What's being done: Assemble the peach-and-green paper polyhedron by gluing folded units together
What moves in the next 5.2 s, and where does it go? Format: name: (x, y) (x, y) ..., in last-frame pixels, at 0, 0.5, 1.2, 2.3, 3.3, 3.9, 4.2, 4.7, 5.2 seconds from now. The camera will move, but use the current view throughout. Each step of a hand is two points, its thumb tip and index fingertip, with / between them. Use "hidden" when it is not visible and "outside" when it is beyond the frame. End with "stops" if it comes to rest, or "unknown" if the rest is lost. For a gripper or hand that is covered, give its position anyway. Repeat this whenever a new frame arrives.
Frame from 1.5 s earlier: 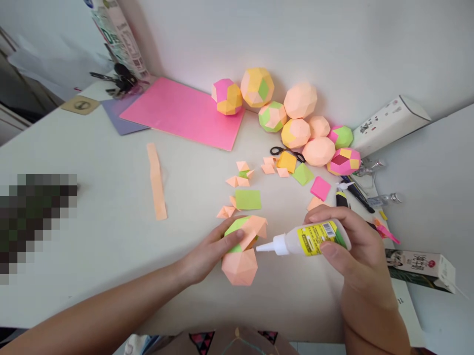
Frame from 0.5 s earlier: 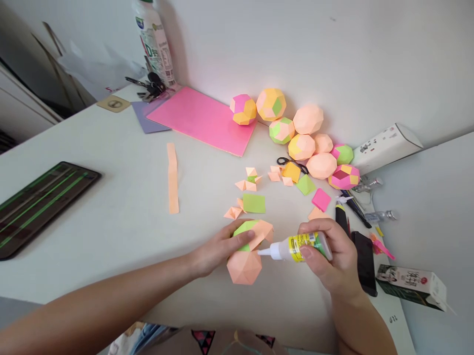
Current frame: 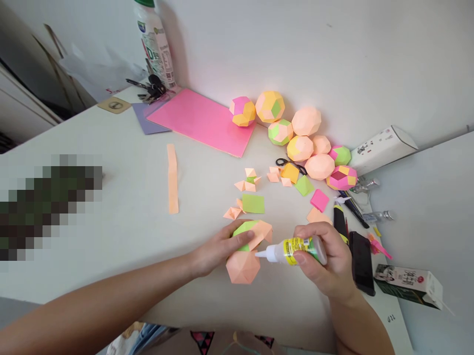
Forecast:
glue bottle with yellow label: (294, 250) (294, 250) (294, 252) (291, 245) (304, 231) (302, 235) (300, 236) (299, 236) (296, 237)
right hand: (295, 252)/(300, 240) (296, 251)/(302, 240) (295, 251)/(301, 242) (295, 235)/(297, 228) (307, 243)/(306, 217) (301, 241)/(300, 222) (300, 243)/(297, 223) (299, 242)/(295, 223) (296, 241)/(291, 227)

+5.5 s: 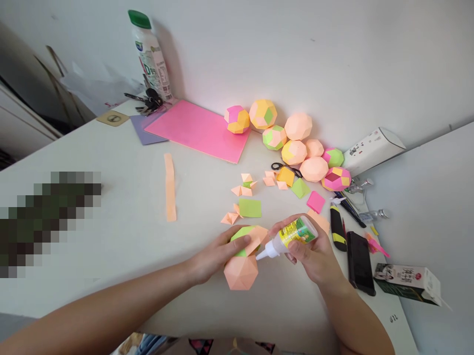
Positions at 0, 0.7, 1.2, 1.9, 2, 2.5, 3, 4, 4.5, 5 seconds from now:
right hand: (288, 242)/(285, 228) (287, 241)/(284, 227) (286, 241)/(283, 229) (283, 242)/(281, 229) (282, 243)/(280, 230) (283, 243)/(280, 230) (284, 242)/(280, 230) (285, 241)/(280, 230) (286, 235)/(281, 229) (284, 234)/(282, 232)

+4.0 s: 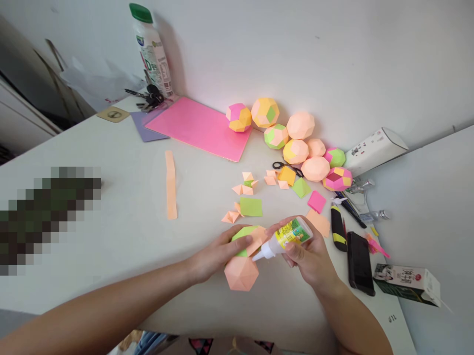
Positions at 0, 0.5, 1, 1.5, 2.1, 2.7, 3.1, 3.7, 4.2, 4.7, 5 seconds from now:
peach-and-green paper polyhedron: (244, 256) (243, 256) (243, 257) (243, 256) (243, 256) (243, 257) (243, 256) (244, 257) (248, 277) (242, 314) (241, 314)
glue bottle with yellow label: (284, 238) (284, 237) (284, 238) (283, 238) (284, 239) (284, 238) (287, 239) (292, 240) (300, 205) (245, 218) (233, 212)
left hand: (254, 233)/(261, 230) (255, 233)/(261, 232) (255, 233)/(261, 233) (255, 234)/(259, 233) (255, 234)/(260, 232) (253, 233)/(258, 232) (253, 232)/(260, 231) (253, 231)/(264, 232) (263, 253)/(268, 254) (252, 291)/(282, 293) (248, 287)/(285, 289)
right hand: (286, 242)/(281, 230) (287, 235)/(283, 229) (286, 234)/(283, 232) (286, 236)/(284, 233) (283, 238)/(284, 235) (286, 238)/(284, 232) (288, 241)/(286, 232) (296, 241)/(288, 230) (314, 205)/(303, 201) (261, 212)/(247, 210) (242, 206)/(236, 207)

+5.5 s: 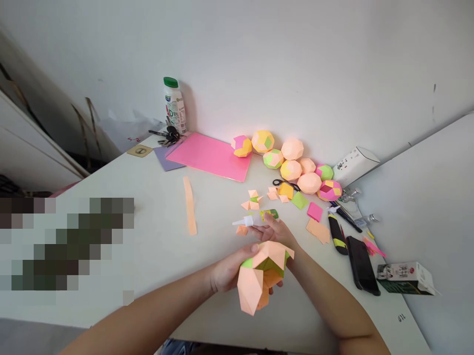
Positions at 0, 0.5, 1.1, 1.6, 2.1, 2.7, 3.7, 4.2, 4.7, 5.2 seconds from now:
peach-and-green paper polyhedron: (261, 273) (265, 292) (264, 269) (269, 269) (270, 276) (272, 280) (272, 281) (272, 282) (271, 278) (271, 275)
glue bottle with yellow label: (257, 218) (246, 224) (294, 218) (290, 224) (288, 224) (301, 231) (302, 234) (304, 232) (305, 234) (309, 233)
folded peach paper unit: (242, 230) (256, 231) (274, 234) (274, 243) (271, 243) (272, 240) stops
left hand: (261, 246)/(284, 263) (270, 269)/(287, 269) (268, 254)/(277, 239) (273, 278)/(276, 240) (274, 283)/(278, 243) (273, 293)/(278, 246) unknown
right hand: (265, 212)/(257, 212) (250, 219)/(247, 217) (300, 210)/(290, 213) (296, 217)/(285, 220) (295, 218)/(282, 223) (293, 233)/(300, 231) (293, 238)/(302, 235) (294, 237)/(302, 230) (296, 242)/(303, 228) (299, 239)/(305, 226)

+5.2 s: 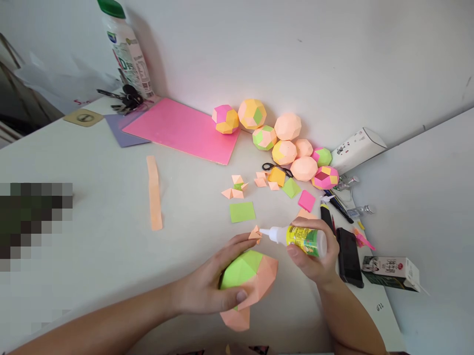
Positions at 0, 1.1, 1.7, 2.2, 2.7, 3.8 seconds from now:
peach-and-green paper polyhedron: (247, 286) (240, 270) (238, 260) (243, 269) (237, 266) (240, 278)
glue bottle with yellow label: (298, 240) (302, 204) (294, 200) (277, 209) (274, 206) (278, 210)
folded peach paper unit: (255, 234) (252, 228) (248, 223) (253, 229) (250, 226) (254, 229)
left hand: (248, 294)/(259, 240) (243, 262)/(254, 229) (242, 244)/(252, 226) (245, 268)/(255, 230) (234, 246)/(256, 228) (236, 263)/(257, 235)
right hand: (285, 244)/(294, 228) (300, 213)/(299, 199) (290, 207)/(298, 201) (276, 215)/(276, 203) (274, 219)/(270, 214) (256, 230)/(260, 237)

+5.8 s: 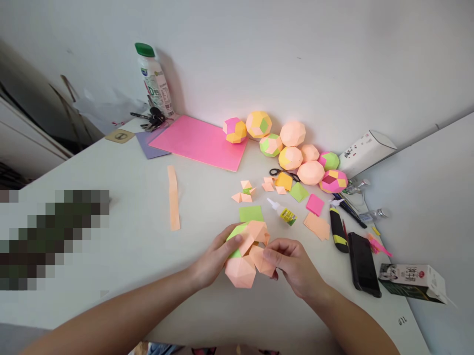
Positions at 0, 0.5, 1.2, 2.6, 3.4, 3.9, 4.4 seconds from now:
peach-and-green paper polyhedron: (244, 253) (245, 257) (246, 258) (247, 259) (251, 264) (250, 251) (253, 254)
folded peach paper unit: (261, 259) (260, 264) (258, 266) (257, 267) (261, 261) (261, 249) (265, 252)
left hand: (243, 232)/(253, 224) (246, 235)/(254, 230) (248, 235)/(254, 231) (250, 238)/(256, 229) (257, 283)/(257, 227) (257, 278)/(251, 223) (262, 279)/(254, 223)
right hand: (263, 250)/(267, 260) (263, 257)/(268, 268) (263, 261)/(267, 272) (260, 260)/(263, 270) (262, 254)/(266, 255) (269, 240)/(267, 235) (263, 246)/(262, 255)

